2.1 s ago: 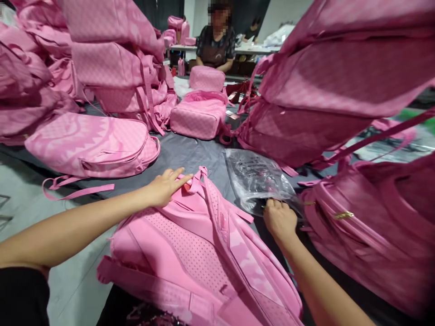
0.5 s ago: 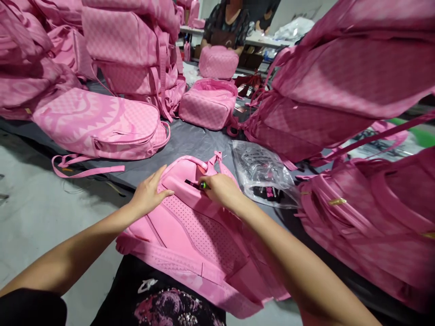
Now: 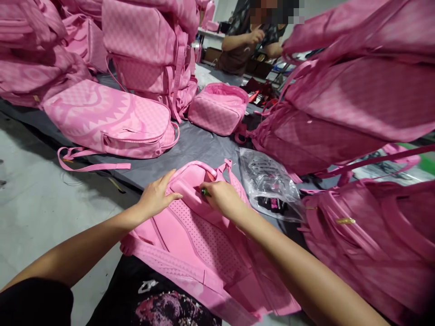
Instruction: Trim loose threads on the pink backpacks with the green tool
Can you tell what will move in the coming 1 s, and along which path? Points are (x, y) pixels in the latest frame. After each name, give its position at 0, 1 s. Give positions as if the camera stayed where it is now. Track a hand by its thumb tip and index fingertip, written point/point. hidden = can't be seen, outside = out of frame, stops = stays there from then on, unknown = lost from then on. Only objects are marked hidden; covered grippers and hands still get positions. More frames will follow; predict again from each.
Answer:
green pen-shaped tool: (204, 191) (190, 185)
right hand: (203, 192)/(198, 191) (188, 188)/(183, 185)

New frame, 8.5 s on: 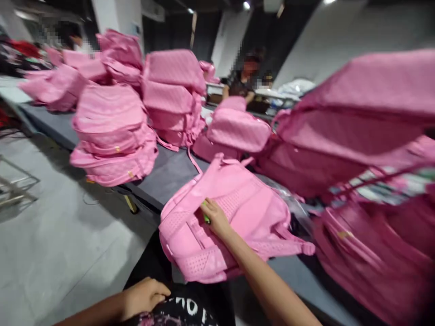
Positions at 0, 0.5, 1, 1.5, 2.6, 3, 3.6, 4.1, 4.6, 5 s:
pink backpack: (228, 217) (221, 228) (197, 228) (197, 222) (197, 206) (197, 204) (196, 210) (230, 260) (229, 253) (231, 257)
green pen-shaped tool: (207, 218) (282, 266) (249, 234) (245, 229) (252, 233) (251, 233) (253, 238) (301, 276) (240, 244) (255, 256)
right hand: (206, 213)/(198, 205) (258, 253)/(269, 249) (239, 223)/(247, 219) (235, 220)/(241, 217) (234, 221)/(235, 224) (233, 222)/(234, 225) (234, 227)/(235, 225) (266, 248)/(264, 237) (224, 225)/(220, 217) (237, 243)/(233, 233)

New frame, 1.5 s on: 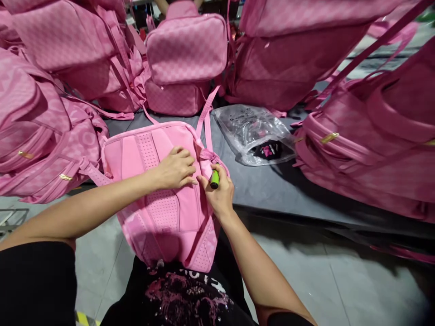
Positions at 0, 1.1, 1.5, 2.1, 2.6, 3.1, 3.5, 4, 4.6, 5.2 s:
pink backpack: (163, 195) (159, 177) (159, 175) (157, 183) (188, 231) (193, 218) (201, 217) (199, 210) (196, 207) (195, 206)
green pen-shaped tool: (215, 178) (220, 181) (220, 181) (220, 187) (260, 226) (202, 204) (219, 210) (214, 190) (210, 186) (203, 184)
left hand: (197, 179)/(186, 169) (194, 183)/(191, 178) (195, 181)/(192, 180) (183, 181)/(181, 174) (198, 201)/(187, 196) (168, 173)/(168, 154) (194, 176)/(198, 146) (192, 175)/(206, 145) (190, 172)/(203, 145) (195, 173)/(204, 145)
right hand: (201, 174)/(209, 167) (199, 176)/(204, 178) (199, 177)/(203, 179) (198, 184)/(201, 180) (221, 204)/(215, 193) (182, 190)/(175, 183) (199, 204)/(195, 194) (203, 193)/(197, 185) (201, 187)/(195, 183) (196, 186)/(190, 181)

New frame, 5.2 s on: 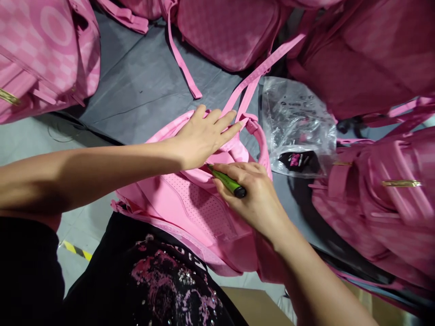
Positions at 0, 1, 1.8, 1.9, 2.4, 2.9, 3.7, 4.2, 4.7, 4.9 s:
pink backpack: (200, 199) (203, 207) (213, 210) (215, 209) (214, 209) (209, 206) (206, 207) (196, 204) (202, 205) (211, 214)
green pen-shaped tool: (227, 181) (216, 182) (203, 174) (202, 174) (196, 167) (191, 165) (185, 161) (415, 251) (360, 243) (338, 240)
left hand: (215, 158)/(248, 124) (183, 157)/(223, 106) (170, 140)/(220, 108) (169, 140)/(220, 109) (171, 141)/(218, 111) (171, 140)/(217, 112) (170, 138)/(213, 111) (168, 133)/(207, 107) (168, 134)/(207, 109) (173, 137)/(208, 108)
right hand: (216, 180)/(209, 170) (204, 178)/(198, 167) (193, 172)/(189, 157) (190, 169)/(186, 155) (184, 162)/(181, 151) (183, 161)/(179, 150) (181, 160)/(177, 150) (373, 193)/(348, 176) (286, 163)/(290, 164) (305, 166)/(301, 164)

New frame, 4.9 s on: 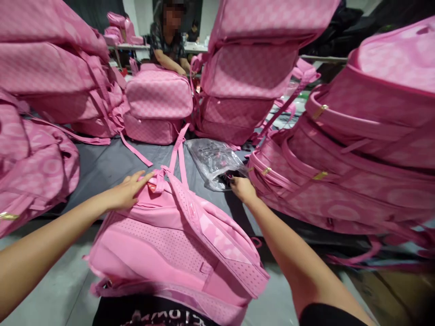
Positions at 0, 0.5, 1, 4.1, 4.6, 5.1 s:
pink backpack: (177, 244) (165, 265) (169, 253) (157, 59) stops
pink backpack: outside outside outside outside (69, 176) (163, 205)
green pen-shaped tool: (211, 218) (184, 225) (166, 195) hidden (176, 223) (212, 206)
black and pink tag: (229, 178) (152, 201) (149, 197) hidden hidden hidden
left hand: (135, 197)/(151, 173) (156, 199)/(157, 200) (130, 218)/(132, 206) outside unknown
right hand: (233, 183)/(232, 182) (167, 211)/(157, 199) (169, 197)/(157, 196) unknown

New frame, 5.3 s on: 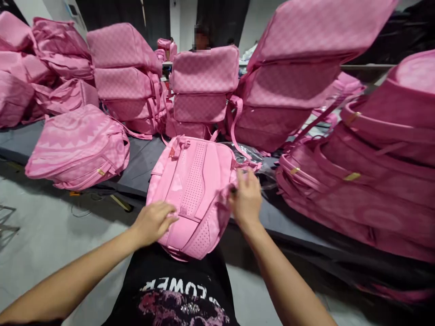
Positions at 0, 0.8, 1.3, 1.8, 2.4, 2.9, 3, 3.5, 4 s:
pink backpack: (190, 195) (184, 198) (183, 197) (185, 193) (180, 189) (177, 186) (177, 187) (178, 183) (177, 182)
green pen-shaped tool: (233, 189) (224, 197) (218, 197) (218, 198) (244, 187) (227, 188) (225, 189) (226, 187) (224, 184)
left hand: (177, 218)/(177, 214) (153, 198)/(152, 199) (194, 170)/(195, 161) (200, 180)/(194, 172) (201, 191)/(198, 183) (204, 189)/(203, 186) stops
right hand: (223, 190)/(224, 177) (218, 194)/(221, 186) (216, 194)/(217, 189) (217, 194)/(218, 187) (241, 176)/(232, 178) (213, 184)/(217, 186) (211, 186)/(215, 186) (211, 184)/(215, 186) (211, 182)/(214, 185)

